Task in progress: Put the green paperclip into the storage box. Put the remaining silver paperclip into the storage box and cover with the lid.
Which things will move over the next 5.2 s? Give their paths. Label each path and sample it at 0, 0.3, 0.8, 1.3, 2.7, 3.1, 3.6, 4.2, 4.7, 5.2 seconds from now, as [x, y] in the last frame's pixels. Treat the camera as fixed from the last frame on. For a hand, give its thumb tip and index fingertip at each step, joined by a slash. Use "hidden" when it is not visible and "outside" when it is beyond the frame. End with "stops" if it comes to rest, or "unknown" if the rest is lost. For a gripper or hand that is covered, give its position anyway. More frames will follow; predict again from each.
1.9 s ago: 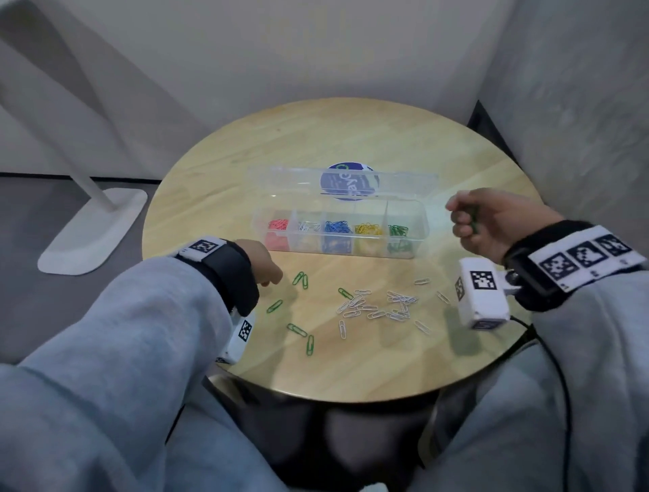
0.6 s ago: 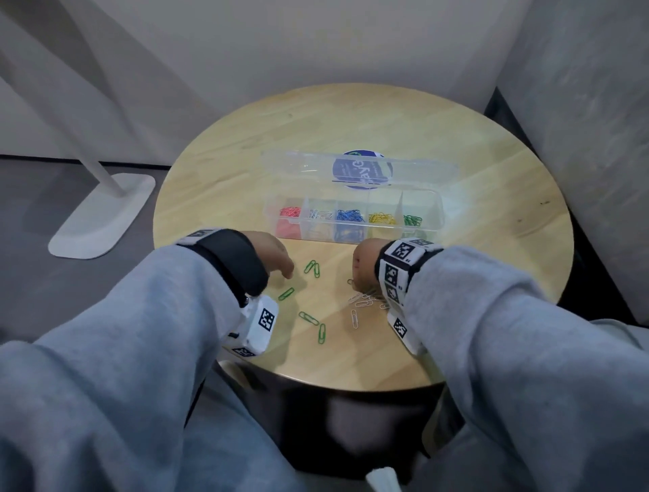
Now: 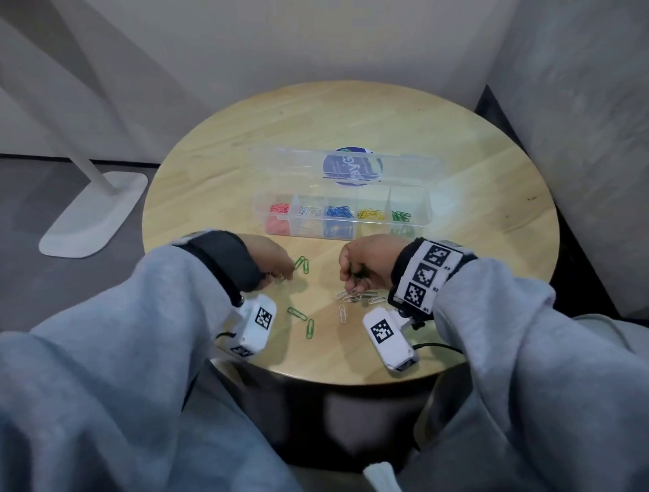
green paperclip: [310, 328] [310, 328] [298, 323] [330, 279] hidden hidden hidden hidden hidden hidden
bunch of green paperclips: hidden [250, 229] [246, 249] hidden [324, 221] [381, 203] [406, 216] stops
bunch of green paperclips: [360, 272] hidden hidden hidden [436, 199] [406, 218] stops
left hand: [285, 278]/[280, 277] [254, 224]/[252, 219] [263, 238]/[263, 242] [299, 258]/[285, 261] [349, 212]/[360, 207] [409, 192]/[416, 188] [397, 199]/[407, 192] [332, 286]/[331, 279] [358, 292]/[353, 274] [351, 284]/[359, 282]
right hand: [363, 268]/[347, 270] [319, 318]/[301, 300] [303, 318]/[296, 312] [333, 288]/[340, 287] [458, 176]/[430, 178] [466, 198]/[448, 191] [448, 256]/[442, 255] [447, 276]/[440, 279] [444, 257]/[449, 257] [435, 268]/[427, 273]

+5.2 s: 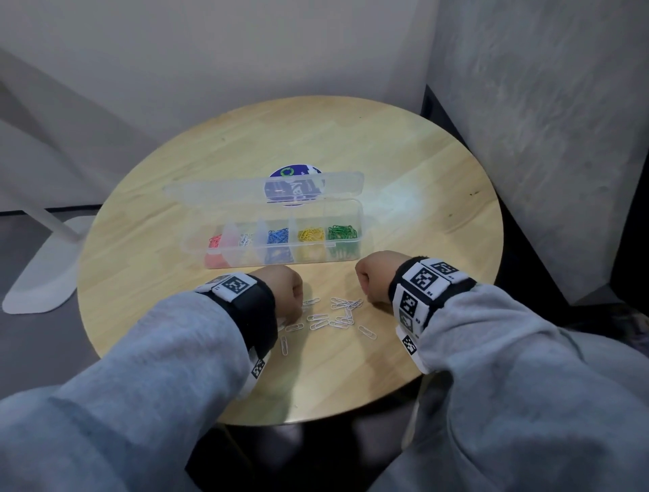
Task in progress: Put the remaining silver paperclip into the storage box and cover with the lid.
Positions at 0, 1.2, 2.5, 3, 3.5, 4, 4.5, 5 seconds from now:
bunch of silver paperclips: [299, 321] hidden [292, 329] [275, 306] [256, 279] [260, 282] hidden hidden
bunch of silver paperclips: [344, 311] [344, 311] hidden hidden [371, 288] [362, 265] hidden hidden
left hand: [291, 312]/[297, 309] [309, 301]/[312, 290] [293, 342]/[288, 319] [286, 336]/[283, 336] [280, 280]/[260, 264] [264, 272]/[283, 270] [305, 329]/[306, 320] [291, 306]/[282, 301]
right hand: [375, 283]/[368, 288] [355, 300]/[347, 296] [368, 282]/[369, 288] [357, 337]/[370, 325] [359, 277]/[365, 276] [352, 236]/[345, 245] [337, 295]/[352, 291] [318, 295]/[344, 288]

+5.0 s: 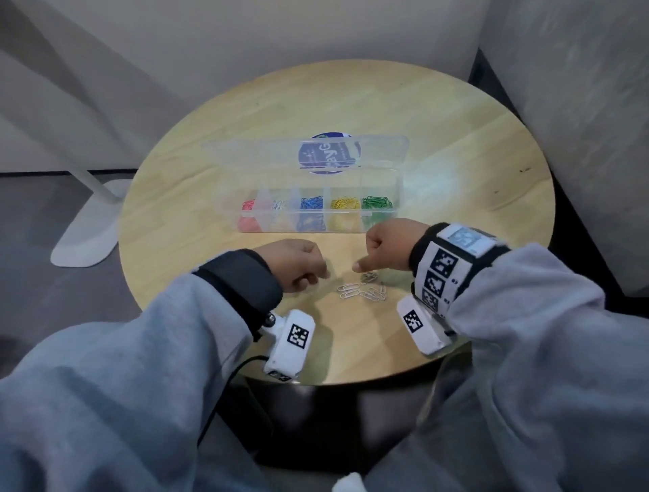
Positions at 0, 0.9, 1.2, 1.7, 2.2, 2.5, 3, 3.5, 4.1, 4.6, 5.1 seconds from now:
clear plastic storage box with hinged lid: [312, 202] [312, 202] [312, 202] [312, 202] [312, 202] [312, 202] [312, 202] [312, 202] [312, 202] [310, 208] [285, 228]
bunch of silver paperclips: hidden hidden hidden [320, 260] [318, 232] hidden hidden hidden [278, 205] [279, 215] [254, 232]
bunch of silver paperclips: hidden hidden [422, 211] hidden hidden hidden hidden [439, 232] [419, 221] [335, 210] [253, 235]
left hand: [322, 273]/[315, 266] [349, 294]/[352, 286] [360, 295]/[354, 292] [333, 251]/[332, 244] [328, 214]/[329, 221] [374, 273]/[360, 265] [377, 302]/[376, 294] [332, 235]/[330, 241] [259, 178]/[257, 171] [223, 225]/[227, 212] [195, 231]/[200, 237]
right hand: [351, 264]/[378, 258] [387, 246]/[398, 243] [404, 202]/[399, 196] [386, 238]/[393, 241] [392, 282]/[382, 287] [398, 284]/[399, 287] [430, 235]/[438, 234] [418, 230]/[403, 234] [401, 215]/[387, 218] [341, 209]/[318, 202] [266, 209]/[259, 200]

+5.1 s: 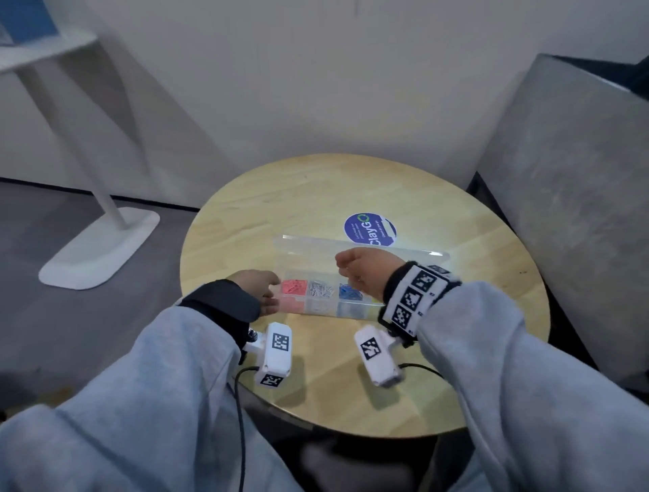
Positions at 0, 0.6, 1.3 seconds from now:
left hand: [277, 281]/[271, 285] [304, 299]/[308, 270] [302, 298]/[302, 282]
right hand: [347, 273]/[335, 264] [408, 323]/[401, 281] [408, 312]/[400, 284]

